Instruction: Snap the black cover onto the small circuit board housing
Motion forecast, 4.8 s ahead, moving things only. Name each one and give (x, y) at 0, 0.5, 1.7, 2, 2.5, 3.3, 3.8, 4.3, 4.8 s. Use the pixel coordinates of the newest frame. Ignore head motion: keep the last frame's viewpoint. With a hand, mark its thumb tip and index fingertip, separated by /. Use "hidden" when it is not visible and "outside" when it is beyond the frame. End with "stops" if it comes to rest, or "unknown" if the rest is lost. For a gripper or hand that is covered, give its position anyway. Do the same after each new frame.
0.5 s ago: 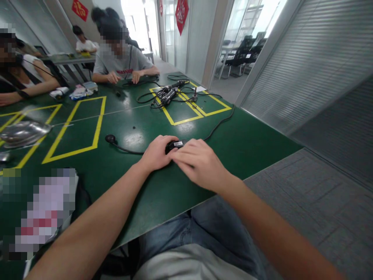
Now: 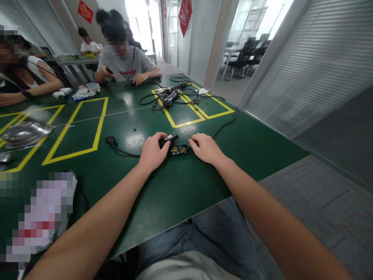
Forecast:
black plastic cover with white label: (169, 138) (167, 139) (167, 139) (165, 137) (178, 148) (163, 137) stops
left hand: (168, 142)/(169, 138) (170, 144)/(164, 150) (169, 144)/(165, 142) (165, 141)/(165, 133) (177, 153)/(181, 144) (162, 141)/(161, 140) (170, 144)/(165, 154) (168, 143)/(164, 154) (161, 141)/(159, 138)

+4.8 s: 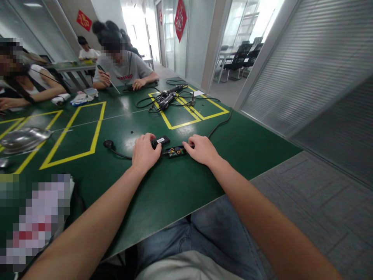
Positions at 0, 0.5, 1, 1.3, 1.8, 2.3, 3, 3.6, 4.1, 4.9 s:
black plastic cover with white label: (161, 141) (161, 140) (161, 141) (161, 141) (162, 140) (162, 141) (175, 146) (175, 149) (163, 140) (163, 139)
left hand: (158, 143)/(156, 140) (159, 144)/(157, 141) (159, 144)/(157, 141) (159, 144)/(157, 141) (163, 144)/(161, 148) (169, 147)/(162, 156) (173, 151)/(176, 141) (174, 155)/(177, 146) (161, 144)/(160, 137) (164, 143)/(161, 152)

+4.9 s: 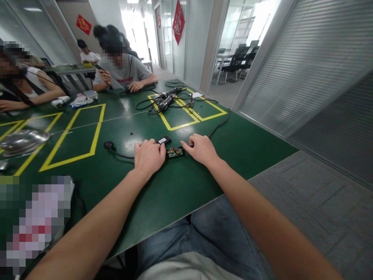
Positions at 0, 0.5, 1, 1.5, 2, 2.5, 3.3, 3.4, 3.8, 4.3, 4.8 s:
black plastic cover with white label: (163, 141) (162, 141) (171, 143) (174, 150) (174, 150) (162, 142) (162, 143) (162, 143) (162, 143) (167, 139) (174, 152)
left hand: (163, 145)/(160, 154) (163, 147)/(161, 147) (166, 147)/(169, 138) (172, 157)/(176, 150) (174, 156)/(175, 149) (160, 146)/(159, 145) (165, 146)/(161, 158) (165, 146)/(161, 159) (166, 148)/(161, 157) (164, 146)/(165, 139) (171, 158)/(175, 152)

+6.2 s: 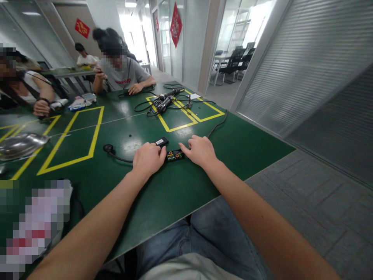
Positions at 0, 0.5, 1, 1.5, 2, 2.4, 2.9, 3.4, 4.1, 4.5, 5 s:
black plastic cover with white label: (160, 142) (160, 142) (163, 142) (173, 153) (174, 153) (166, 144) (162, 145) (162, 145) (162, 145) (166, 144) (174, 153)
left hand: (165, 148)/(161, 158) (165, 150)/(161, 160) (161, 147)/(161, 139) (170, 160)/(176, 152) (173, 159)/(176, 151) (165, 149)/(165, 143) (162, 147)/(158, 157) (163, 148)/(159, 159) (163, 148)/(159, 152) (166, 150)/(166, 144) (174, 160)/(177, 151)

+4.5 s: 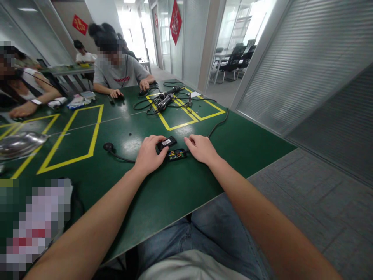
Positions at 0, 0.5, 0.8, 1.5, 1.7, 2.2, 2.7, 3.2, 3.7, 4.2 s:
black plastic cover with white label: (167, 142) (175, 152) (175, 152) (164, 143) (164, 143) (164, 143) (166, 139) (174, 152) stops
left hand: (166, 148)/(166, 142) (174, 158)/(177, 149) (174, 156)/(177, 149) (163, 146)/(160, 154) (165, 147)/(161, 157) (165, 148)/(159, 157) (164, 145)/(165, 139) (173, 157)/(177, 149) stops

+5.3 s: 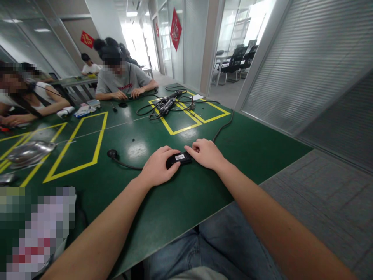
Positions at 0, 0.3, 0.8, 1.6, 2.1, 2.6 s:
black plastic cover with white label: (179, 157) (179, 157) (179, 156) (167, 148) stops
left hand: (178, 163)/(180, 155) (178, 163)/(181, 155) (177, 160)/(180, 153) (171, 154)/(165, 165) (171, 153)/(165, 166) (168, 154)/(167, 147)

